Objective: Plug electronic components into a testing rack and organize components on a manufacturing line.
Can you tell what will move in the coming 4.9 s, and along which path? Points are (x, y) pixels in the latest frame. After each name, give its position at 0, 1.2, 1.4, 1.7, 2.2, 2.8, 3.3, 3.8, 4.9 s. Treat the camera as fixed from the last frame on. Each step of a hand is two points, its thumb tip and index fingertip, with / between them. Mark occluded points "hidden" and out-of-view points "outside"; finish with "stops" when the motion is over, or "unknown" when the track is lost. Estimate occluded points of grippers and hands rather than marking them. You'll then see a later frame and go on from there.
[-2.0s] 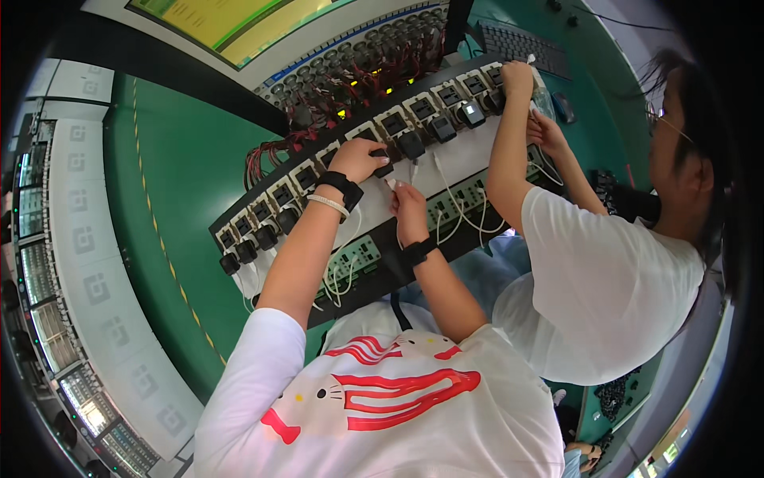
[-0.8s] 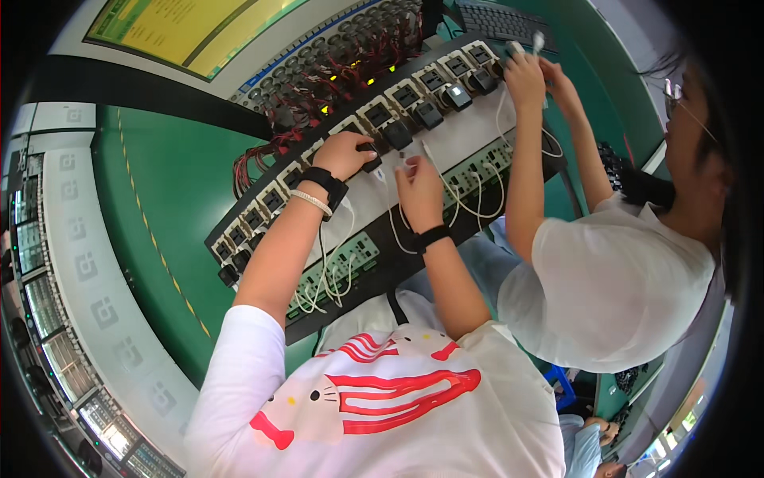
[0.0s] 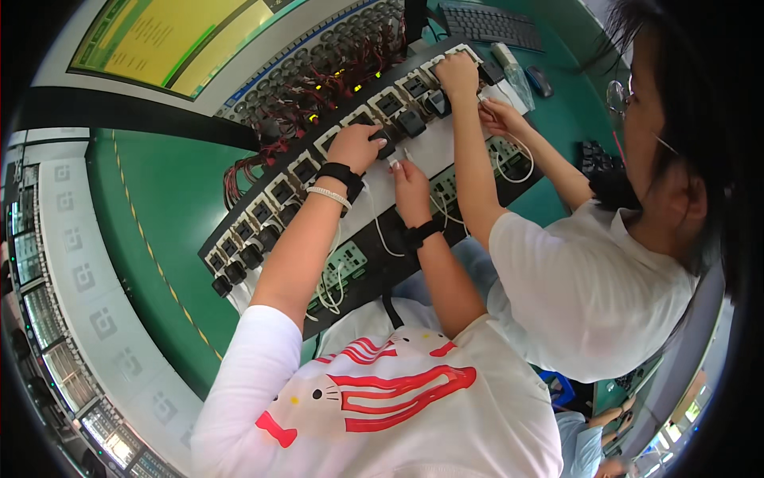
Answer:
white USB cable: (398, 168) (398, 174) (399, 175) (401, 176) (401, 172) (398, 163) (403, 201) stops
left hand: (384, 143)/(378, 128) (383, 145)/(379, 130) (384, 146)/(379, 130) (384, 146)/(379, 131) (384, 146)/(379, 132) (386, 142)/(382, 129) (360, 204)/(353, 172) (298, 348)/(293, 351) (292, 295)/(259, 312)
right hand: (396, 164)/(391, 170) (393, 171)/(394, 166) (393, 170)/(394, 167) (395, 171)/(396, 167) (393, 167)/(395, 167) (389, 160)/(395, 158) (375, 273)/(370, 264) (379, 266)/(377, 263) outside

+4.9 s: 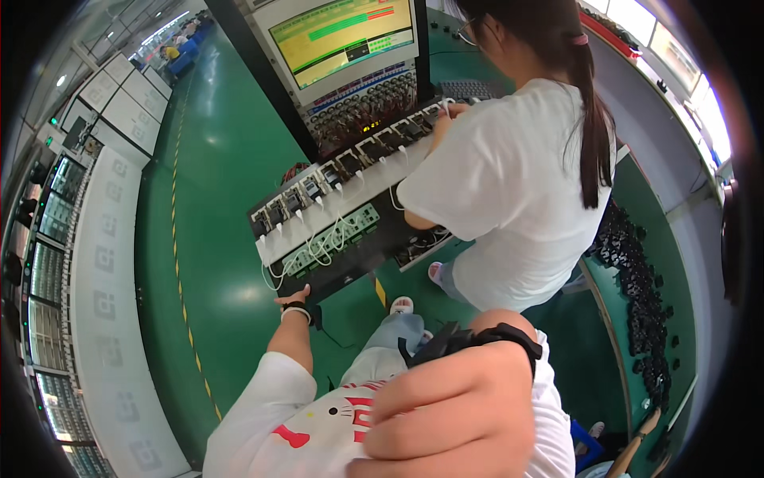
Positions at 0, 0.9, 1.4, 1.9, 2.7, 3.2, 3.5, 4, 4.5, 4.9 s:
left hand: (306, 286)/(271, 301) (309, 286)/(300, 296) (302, 286)/(295, 298) (308, 288)/(301, 301) (311, 286)/(302, 297) (309, 287)/(299, 298) (310, 287)/(302, 299) (313, 294)/(283, 308) (264, 304)/(258, 303) (261, 232)/(266, 225)
right hand: outside (244, 404)/(252, 411) (406, 424)/(366, 411) (421, 359)/(426, 367) (453, 339)/(456, 339) (446, 337)/(447, 340) (450, 337)/(452, 340) (360, 241)/(358, 234) (332, 188)/(335, 188) (359, 234)/(363, 230)

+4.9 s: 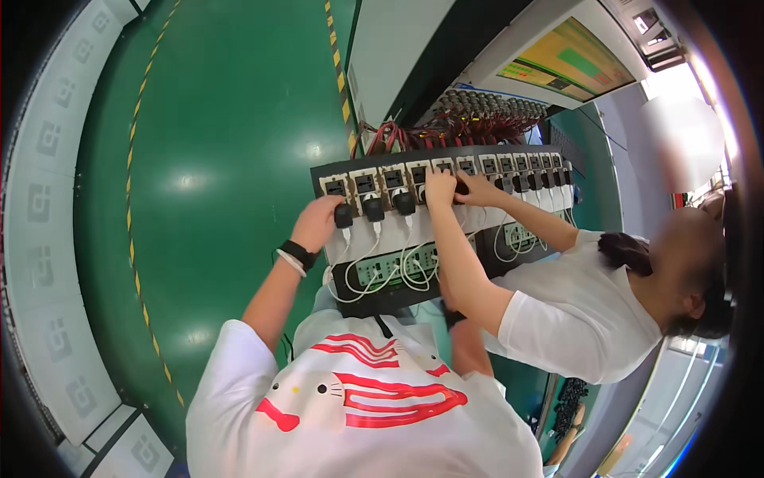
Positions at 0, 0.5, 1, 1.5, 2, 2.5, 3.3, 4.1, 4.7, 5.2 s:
black power adapter: (343, 215) (342, 213) (318, 250) (281, 226) (233, 195) (305, 215) (381, 237) (371, 263) stops
black power adapter: (374, 209) (374, 209) (374, 209) (374, 209) (374, 209) (374, 209) (419, 240) (364, 322) (348, 232) (380, 236)
white USB cable: (327, 277) (330, 280) (329, 258) (354, 277) (384, 299) hidden hidden (387, 294) stops
white USB cable: (351, 265) (351, 265) (351, 265) (351, 265) (351, 265) (351, 265) (418, 292) (398, 289) (413, 299) (399, 287)
left hand: (334, 209)/(342, 200) (325, 212)/(342, 192) (311, 234)/(309, 228) (349, 299)/(355, 284) (242, 196)/(229, 188) (339, 231)/(341, 210) (389, 241)/(385, 220) (358, 330)/(364, 316) (349, 244)/(350, 219) (378, 201)/(396, 178)
right hand: (433, 243)/(434, 237) (338, 227)/(349, 201) (327, 263)/(331, 254) (371, 295)/(372, 294) (391, 315)/(388, 315) (377, 230)/(392, 227) (429, 252)/(425, 234) (377, 319)/(381, 323) (433, 284)/(427, 287) (406, 220)/(421, 207)

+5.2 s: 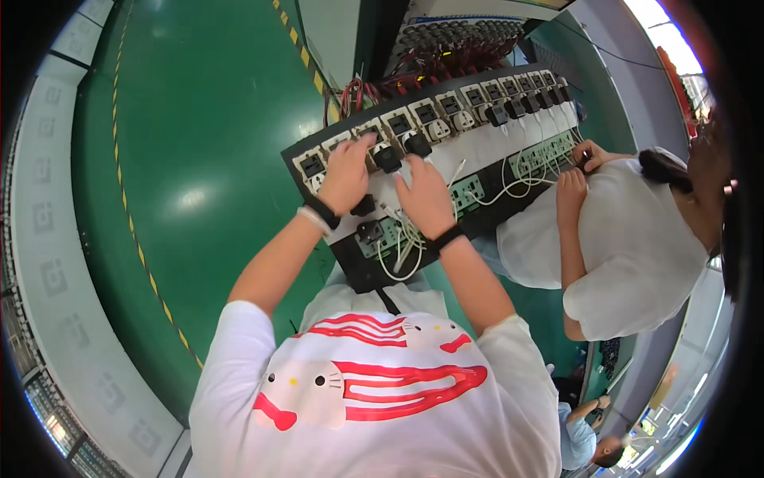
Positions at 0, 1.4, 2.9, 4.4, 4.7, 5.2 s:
black power adapter: (363, 204) (363, 204) (363, 204) (364, 200) (342, 205) (273, 287)
black power adapter: (387, 158) (392, 275) hidden hidden (353, 195) (301, 294)
black power adapter: (418, 146) (418, 146) (415, 168) (383, 196) (417, 209) (486, 305)
white USB cable: hidden (420, 245) (390, 278) (390, 278) (390, 278) hidden
left hand: (362, 164)/(373, 136) (390, 280)/(393, 262) (403, 191)/(434, 149) (373, 210)/(363, 187) (355, 207)/(339, 191) (291, 288)/(263, 268)
right hand: (396, 177)/(409, 160) (405, 279)/(408, 286) (421, 182)/(427, 150) (384, 204)/(384, 179) (415, 197)/(409, 198) (366, 241)/(369, 232)

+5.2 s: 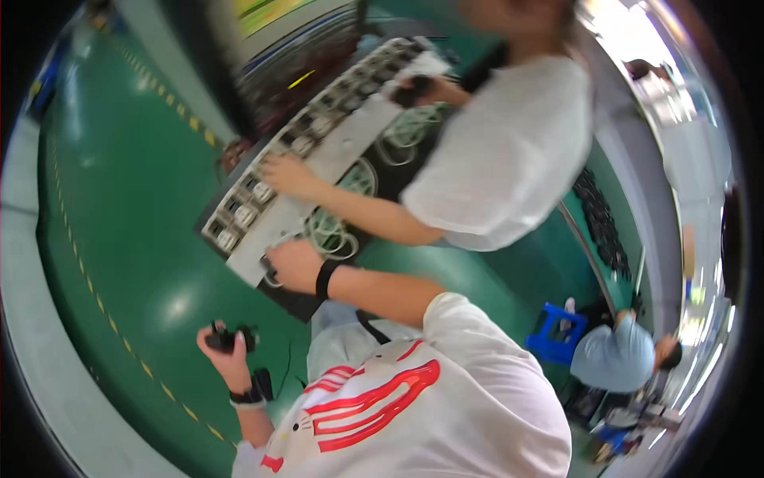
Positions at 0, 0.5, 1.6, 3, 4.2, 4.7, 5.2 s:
black power adapter: (270, 268) (510, 296) (542, 81) (481, 26) (481, 26) (481, 26) hidden
black power adapter: (221, 341) (437, 290) (510, 167) (498, 129) (507, 71) (507, 71) hidden
black power adapter: (246, 338) (477, 310) (541, 72) (518, 50) (518, 50) (518, 50) hidden
black power adapter: (430, 279) (524, 317) (547, 71) (498, 37) (498, 37) (498, 37) hidden
black power adapter: hidden hidden (550, 119) (550, 119) (535, 107) (549, 110) (572, 117)
left hand: (237, 336)/(208, 327) (462, 297)/(451, 279) (533, 160)/(520, 154) (504, 111)/(503, 114) (525, 126)/(519, 127) (517, 136)/(511, 135) (509, 141)/(505, 141)
right hand: (279, 271)/(279, 263) (514, 297)/(501, 294) (546, 77)/(531, 72) (513, 60)/(505, 51) (532, 105)/(536, 108) (535, 96)/(539, 101) (574, 121)/(571, 114)

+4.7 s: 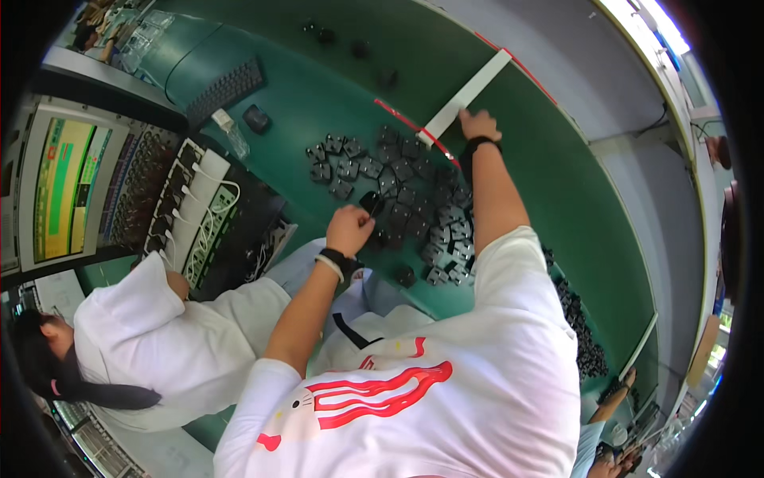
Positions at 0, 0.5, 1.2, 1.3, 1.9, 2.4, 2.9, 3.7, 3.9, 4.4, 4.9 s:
black power adapter: (425, 172) (335, 280) (426, 404) (428, 409) (425, 405) (299, 388) (165, 390) (147, 327) (141, 326) (143, 329) (134, 334)
black power adapter: (371, 203) hidden hidden hidden hidden (269, 398) (172, 404) (156, 375) (155, 370) (149, 359) (141, 352)
left hand: (369, 220)/(361, 218) (353, 231)/(351, 228) (353, 228)/(336, 215) (356, 233)/(342, 222) (385, 318)/(386, 314) (282, 394)/(282, 379) (183, 397)/(181, 391) (165, 369)/(165, 364) (164, 365)/(164, 360) (157, 356)/(158, 350) (152, 354)/(151, 347)
right hand: (458, 110)/(476, 113) (338, 287)/(342, 265) (434, 397)/(427, 393) (439, 402)/(431, 398) (433, 391)/(421, 391) (292, 374)/(293, 375) (164, 380)/(162, 382) (153, 327)/(144, 316) (150, 327)/(140, 317) (154, 328)/(142, 322) (148, 356)/(136, 342)

